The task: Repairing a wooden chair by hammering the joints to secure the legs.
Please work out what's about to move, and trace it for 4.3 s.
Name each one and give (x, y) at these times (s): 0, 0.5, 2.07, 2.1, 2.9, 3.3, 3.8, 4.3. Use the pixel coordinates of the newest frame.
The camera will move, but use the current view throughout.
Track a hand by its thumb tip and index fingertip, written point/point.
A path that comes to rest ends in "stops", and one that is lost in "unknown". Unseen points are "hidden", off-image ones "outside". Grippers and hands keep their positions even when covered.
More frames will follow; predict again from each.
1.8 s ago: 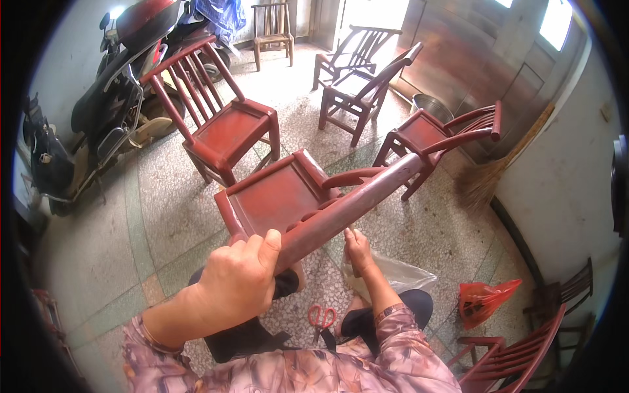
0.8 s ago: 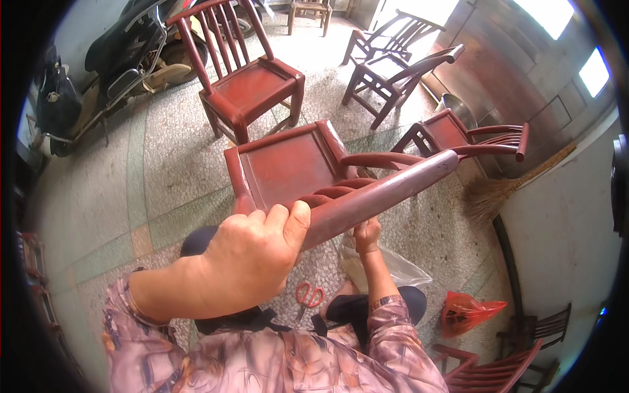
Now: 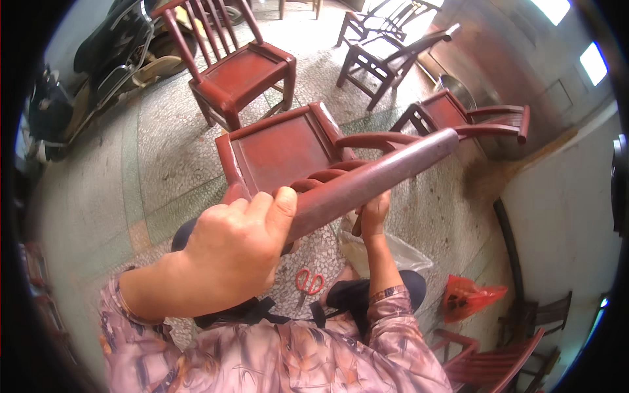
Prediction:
red wooden slat-back chair: (303, 167) (344, 170) (358, 155) (357, 154) (338, 161) (336, 161) stops
claw hammer with wooden handle: (360, 216) (367, 189) (365, 177) (362, 176) (376, 184) (376, 178) (372, 196) (373, 202)
left hand: (264, 243)/(284, 195) (256, 233)/(281, 188) (258, 236)/(282, 192) (258, 237)/(282, 192) (252, 237)/(277, 185) (256, 239)/(281, 188) (261, 235)/(284, 186) (261, 234)/(284, 188)
right hand: (378, 183)/(370, 185) (370, 180)/(363, 183) (360, 189)/(369, 186) (363, 189)/(373, 186) (373, 176)/(370, 186) (373, 161)/(366, 170) (372, 169)/(368, 180) (371, 173)/(368, 183)

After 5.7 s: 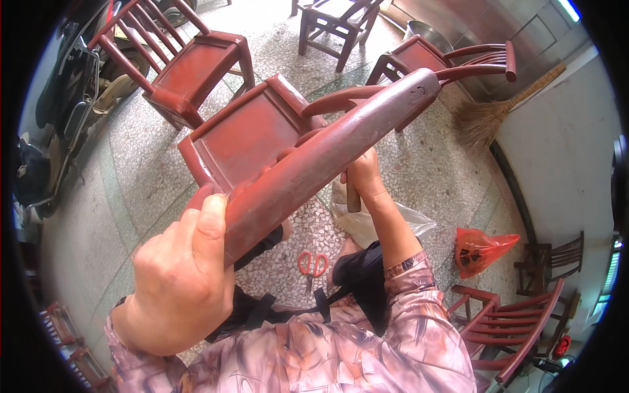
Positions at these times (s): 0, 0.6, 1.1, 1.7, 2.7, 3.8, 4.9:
red wooden slat-back chair: (275, 152) (310, 137) (305, 129) (288, 141) (270, 145) (264, 150) (284, 144)
claw hammer with wooden handle: (352, 177) (344, 155) (341, 149) (358, 153) (352, 160) (352, 174) (356, 154)
left hand: (213, 253)/(220, 194) (220, 247)/(228, 194) (221, 248)/(227, 194) (219, 250)/(222, 189) (218, 257)/(223, 183) (213, 260)/(224, 188) (220, 258)/(231, 187)
right hand: (348, 137)/(343, 147) (344, 163)/(357, 159) (340, 160)/(351, 153) (353, 147)/(350, 159) (346, 139)/(347, 149) (345, 135)/(346, 144) (351, 161)/(357, 165)

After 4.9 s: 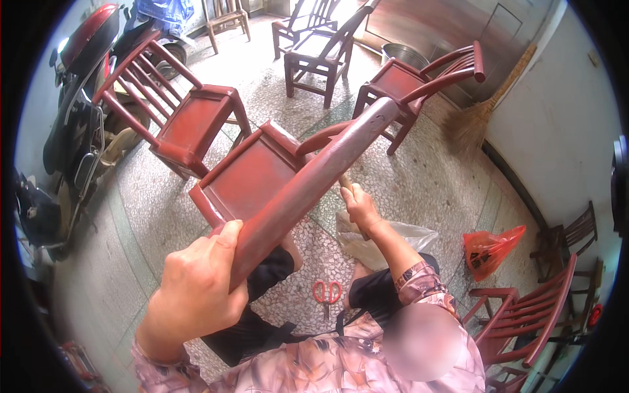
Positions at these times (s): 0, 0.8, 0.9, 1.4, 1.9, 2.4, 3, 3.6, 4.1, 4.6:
red wooden slat-back chair: (273, 185) (276, 183) (274, 182) (266, 184) (265, 186) (268, 181) (265, 174) (314, 170) (337, 164) (329, 160)
claw hammer with wooden handle: (346, 184) (337, 184) (338, 181) (352, 169) (323, 186) (316, 185) (312, 179) (412, 165) (443, 181) (475, 205)
left hand: (235, 278)/(237, 221) (235, 279)/(239, 220) (233, 277)/(238, 219) (231, 276)/(234, 220) (236, 273)/(236, 218) (236, 271)/(236, 215) (245, 280)/(248, 200) (395, 162)/(360, 100) (424, 98)/(384, 66) (348, 285)/(358, 282)
right hand: (342, 190)/(348, 193) (332, 186)/(340, 185) (335, 183)/(342, 185) (346, 177)/(349, 182) (317, 194)/(322, 192) (311, 191)/(318, 195) (313, 186)/(322, 185) (410, 167)/(398, 177) (443, 182)/(428, 189) (467, 204)/(462, 207)

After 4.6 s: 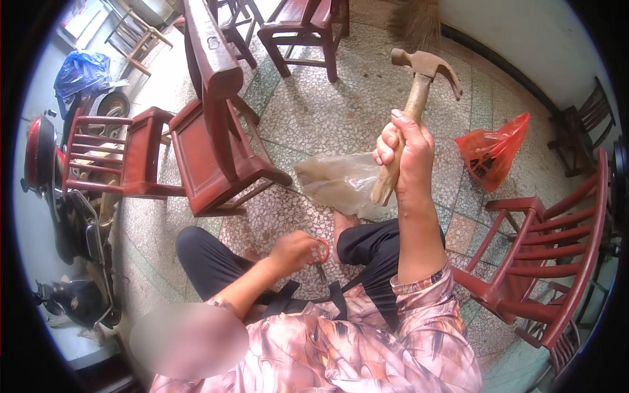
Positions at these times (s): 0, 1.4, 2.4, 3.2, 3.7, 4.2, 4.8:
claw hammer with wooden handle: (413, 110) (377, 122) (361, 128) (360, 136) (367, 136) (354, 127) (340, 139)
clear plastic bag: (344, 184) (326, 196) (327, 204) (322, 197) stops
left hand: (307, 250)/(315, 245) (326, 201)/(324, 200) (327, 204)/(327, 202) (336, 188)/(334, 187) (307, 200)/(305, 192) (344, 344)/(353, 336) (327, 322)/(331, 316)
right hand: (396, 112)/(394, 119) (372, 132)/(368, 136) (359, 139)/(357, 142) (356, 142)/(353, 144) (360, 136)/(362, 141) (343, 127)/(346, 129) (330, 145)/(330, 147)

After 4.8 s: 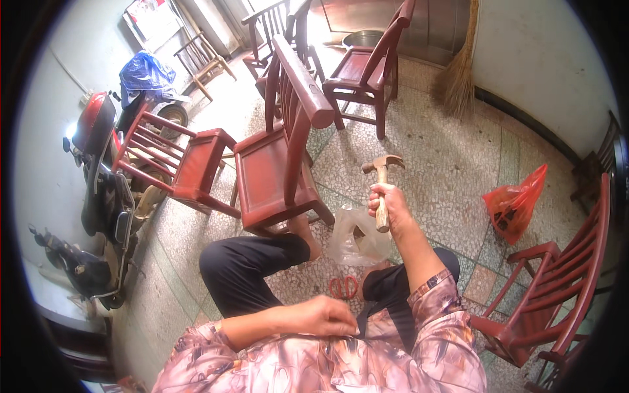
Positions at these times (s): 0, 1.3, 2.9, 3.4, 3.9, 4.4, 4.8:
claw hammer with wooden handle: (382, 182) (333, 205) (327, 205) (333, 199) (333, 195) stops
left hand: (351, 330)/(355, 326) (307, 196)/(306, 193) (318, 199)/(315, 199) stops
right hand: (373, 186)/(373, 188) (326, 219)/(334, 219) (328, 218)/(335, 216) (330, 216)/(337, 216) (329, 211)/(334, 214) (328, 211)/(335, 216) (333, 206)/(337, 210)

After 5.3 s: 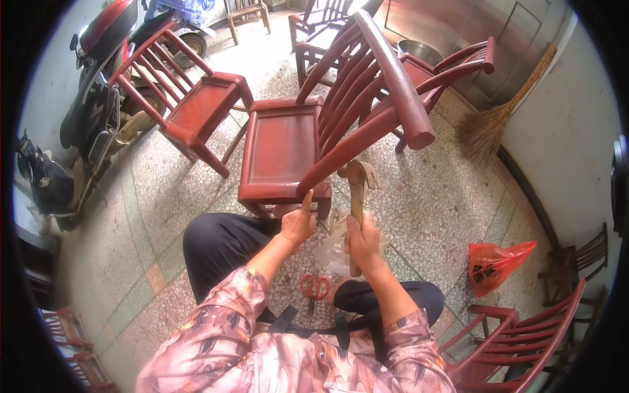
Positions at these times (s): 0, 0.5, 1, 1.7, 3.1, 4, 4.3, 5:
claw hammer with wooden handle: (357, 203) (351, 207) (370, 203) (347, 207) (348, 206) (348, 206) (350, 205) (374, 198)
left hand: (311, 215)/(309, 191) (309, 209)/(312, 191) (307, 209)/(313, 192) (309, 212)/(313, 192) (308, 214)/(314, 194) (308, 213)/(314, 193) (308, 213)/(314, 192) (291, 187)/(286, 163)
right hand: (349, 218)/(352, 222) (345, 219)/(346, 225) (358, 222)/(356, 222) (342, 217)/(346, 224) (344, 217)/(345, 223) (345, 216)/(345, 224) (345, 218)/(346, 224) (365, 215)/(365, 219)

